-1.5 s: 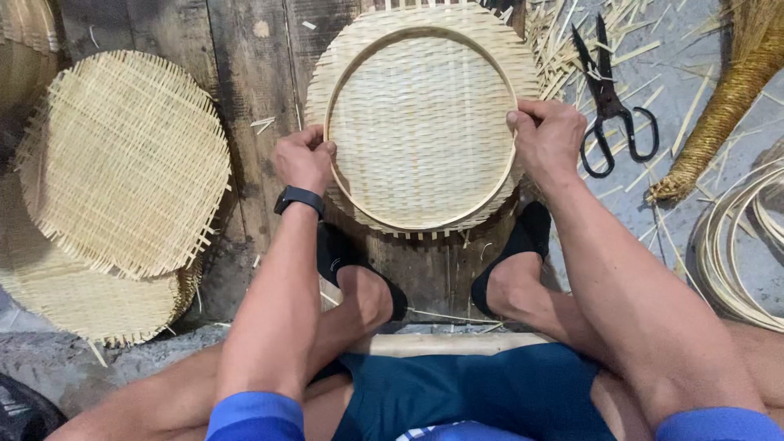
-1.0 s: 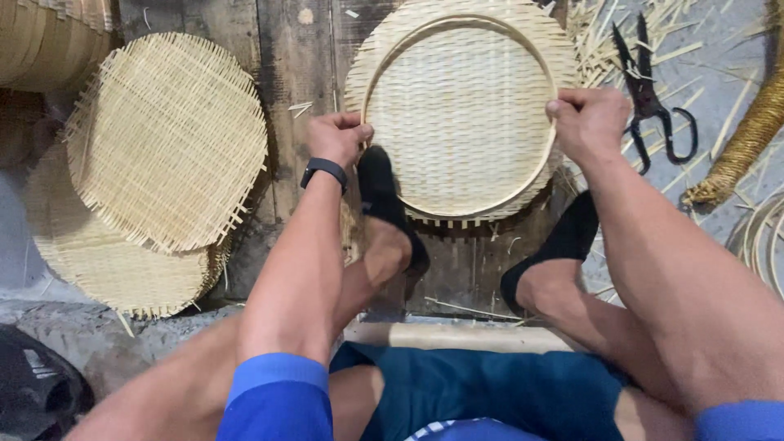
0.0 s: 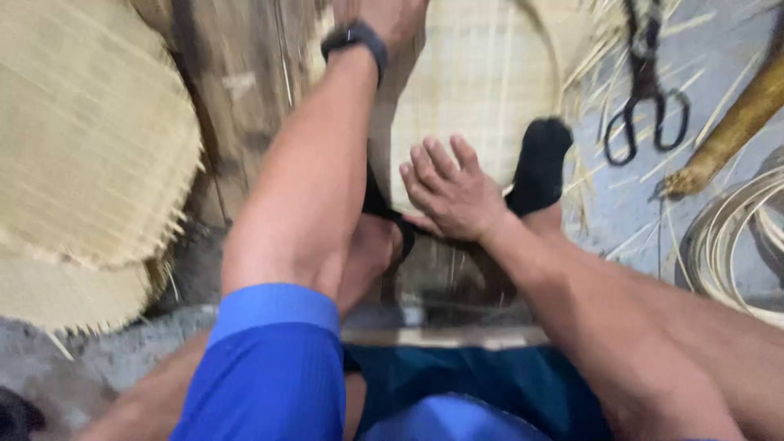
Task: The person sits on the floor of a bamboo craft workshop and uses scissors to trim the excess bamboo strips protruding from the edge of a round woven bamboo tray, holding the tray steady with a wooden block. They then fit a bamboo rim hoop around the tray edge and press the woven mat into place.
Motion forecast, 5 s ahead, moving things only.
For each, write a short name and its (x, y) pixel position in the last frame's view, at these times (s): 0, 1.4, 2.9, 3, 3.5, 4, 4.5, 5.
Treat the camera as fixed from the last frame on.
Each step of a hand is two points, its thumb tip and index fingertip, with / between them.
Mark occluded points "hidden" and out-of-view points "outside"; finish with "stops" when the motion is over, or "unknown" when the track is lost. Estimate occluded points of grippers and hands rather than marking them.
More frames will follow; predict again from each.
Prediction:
round woven bamboo mat (tray): (459, 98) (489, 86) (489, 86) (489, 86) (453, 79) (451, 78) (449, 70) (456, 98)
round dark wooden block with handles: hidden hidden (452, 117) (452, 117) (432, 104) (438, 101) (438, 96) (446, 121)
black scissors: (644, 80) (644, 80) (644, 80) (635, 98) (617, 121) (539, 105) (570, 99) (571, 86)
right hand: (408, 218)/(407, 167) (636, 2)/(613, 21) (623, 130)/(623, 125) (616, 145)/(652, 130) (582, 160)/(601, 165) (523, 121)/(546, 152) (571, 141)/(608, 130) (589, 103)/(616, 102)

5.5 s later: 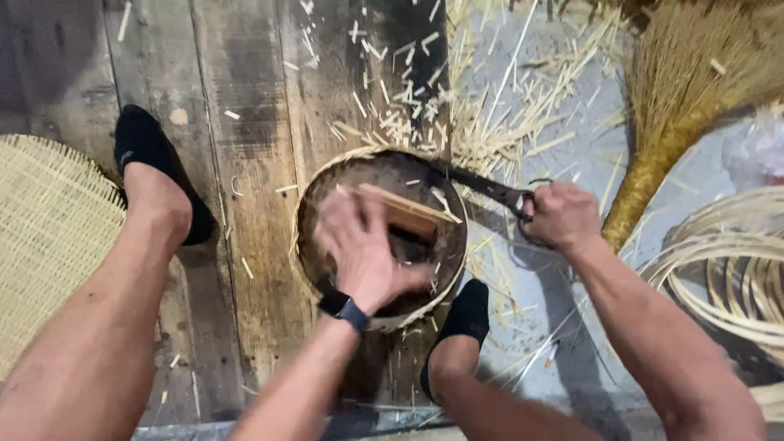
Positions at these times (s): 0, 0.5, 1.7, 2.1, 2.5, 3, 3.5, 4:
round woven bamboo mat (tray): (381, 238) (386, 234) (380, 245) (377, 241) (375, 238) (363, 242) (368, 238) (372, 233)
round dark wooden block with handles: (381, 236) (387, 234) (380, 246) (377, 241) (375, 238) (363, 242) (367, 238) (372, 233)
black scissors: (508, 198) (507, 196) (511, 229) (482, 200) (489, 192) (483, 204) (474, 202) (453, 177)
left hand: (394, 245)/(376, 199) (434, 232)/(365, 187) (427, 261)/(343, 211) (414, 276)/(368, 193) (402, 289)/(390, 198) (405, 215)/(311, 210) (420, 229)/(344, 191) (421, 254)/(370, 188)
right hand: (524, 209)/(542, 211) (517, 207)/(540, 201) (514, 244)/(547, 231) (502, 212)/(521, 209) (507, 213)/(524, 208) (500, 222)/(525, 212) (486, 222)/(510, 211) (481, 205)/(495, 193)

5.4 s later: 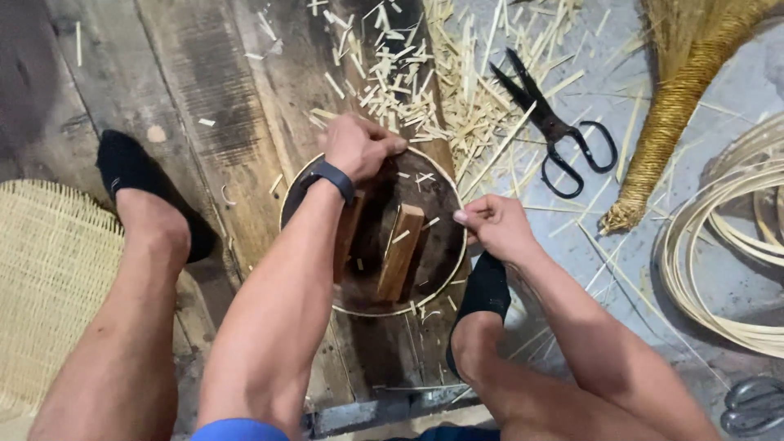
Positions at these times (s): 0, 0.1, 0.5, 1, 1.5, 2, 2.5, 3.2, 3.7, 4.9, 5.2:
round woven bamboo mat (tray): (374, 229) (373, 230) (368, 225) (357, 219) (362, 239) (363, 216) (295, 266) outside (251, 213) outside outside
round dark wooden block with handles: (374, 229) (372, 231) (371, 222) (369, 210) (378, 225) (378, 202) (340, 218) (340, 291) (506, 284) (422, 190) (410, 176)
left hand: (406, 149)/(392, 145) (404, 145)/(390, 138) (293, 189)/(283, 181) (291, 221)/(280, 225) (325, 267)/(323, 278) (366, 277)/(357, 286) (322, 267)/(307, 271) (294, 309)/(285, 239) (166, 230)/(208, 217) (192, 91)/(182, 73) (71, 289)/(38, 263)
right hand: (458, 213)/(464, 216) (454, 213)/(462, 218) (452, 234)/(462, 232) (448, 233)/(459, 235) (468, 221)/(472, 223) (465, 237)/(470, 239) (352, 184)/(388, 156) (385, 244)/(378, 202) (584, 272)/(550, 213) unknown

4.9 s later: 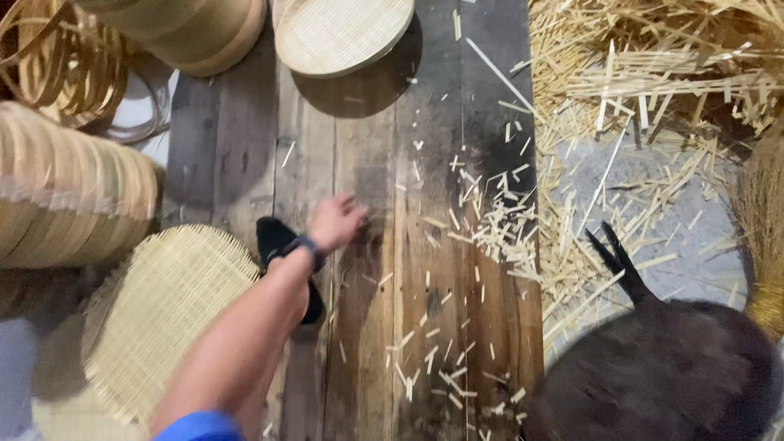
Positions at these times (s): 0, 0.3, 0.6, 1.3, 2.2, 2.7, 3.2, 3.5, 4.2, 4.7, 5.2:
round dark wooden block with handles: (522, 330) (509, 313) (470, 355) (455, 380) (455, 380) hidden hidden hidden hidden hidden hidden
round woven bamboo mat: (172, 318) (172, 318) (172, 318) (188, 321) outside (483, 322) (476, 319) (469, 306) (443, 295) (441, 287) (477, 314)
left hand: (358, 206)/(353, 193) (221, 325)/(209, 297) (284, 299)/(266, 307) (235, 364)/(226, 359) outside/(236, 428) (387, 313)/(363, 299) (385, 324)/(382, 316) (394, 321)/(392, 310) (374, 297)/(321, 265) (339, 267)/(317, 253) (443, 330)/(429, 308)

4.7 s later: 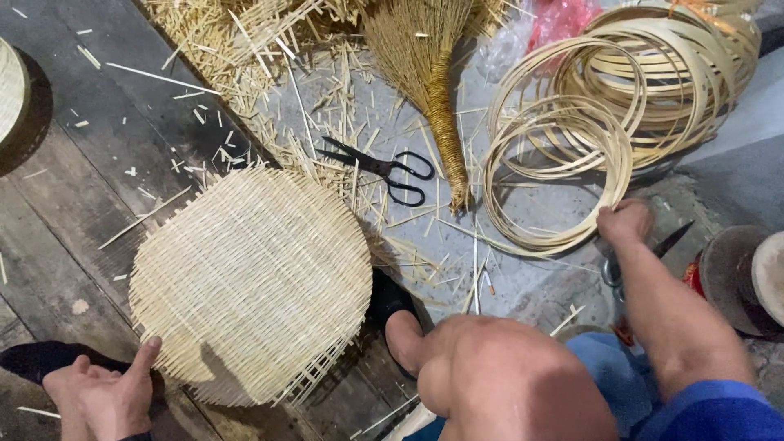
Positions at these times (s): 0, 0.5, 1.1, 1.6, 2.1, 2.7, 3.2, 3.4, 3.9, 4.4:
round woven bamboo mat: (250, 287) (232, 272) (232, 272) (232, 272) (232, 272) (232, 272) (232, 272) (232, 272) (247, 262) (243, 261)
bamboo rim hoop: (557, 178) (516, 173) (208, 247) (239, 258) (245, 270) (254, 267) (261, 270) (262, 270) (261, 262) (261, 262)
left hand: (122, 356)/(85, 367) (186, 302)/(179, 301) (44, 331)/(85, 304) (108, 318)/(127, 333) (170, 333)/(155, 327) (190, 331)/(179, 331) (203, 339)/(196, 341) (196, 338)/(187, 339) (185, 234)/(183, 231) (183, 235)/(184, 232)
right hand: (605, 209)/(613, 211) (595, 169)/(591, 172) (286, 136)/(275, 135) (286, 158)/(292, 182) (300, 219)/(300, 209) (311, 217)/(311, 209) (319, 220)/(322, 214) (320, 220)/(321, 216) (285, 348)/(250, 323) (283, 342)/(248, 322)

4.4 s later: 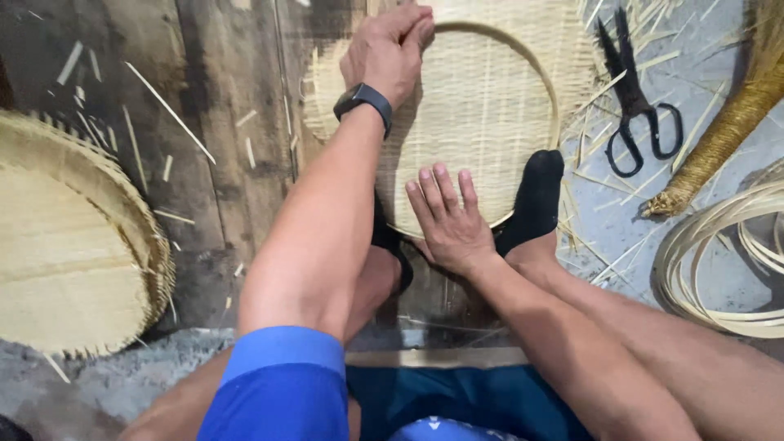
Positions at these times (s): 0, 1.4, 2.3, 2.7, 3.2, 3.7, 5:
round dark wooden block with handles: hidden hidden hidden hidden hidden (458, 135) (436, 146)
black scissors: (633, 98) (633, 98) (633, 98) (633, 98) (633, 98) (633, 98) (536, 108)
round woven bamboo mat: (456, 116) (442, 131) (432, 121) (428, 137) (446, 129) (457, 135) (437, 149)
bamboo rim hoop: (463, 130) (441, 132) (432, 121) (428, 137) (446, 129) hidden hidden
left hand: (425, 27)/(423, 21) (422, 2)/(407, 33) (282, 56)/(286, 74) (313, 109)/(317, 130) (309, 89)/(336, 97) (339, 74)/(357, 84) (440, 194)/(424, 79)
right hand: (420, 225)/(412, 184) (518, 11)/(499, 23) outside (546, 108)/(534, 135) (570, 105)/(547, 102) (590, 133)/(551, 129) (521, 137)/(544, 157)

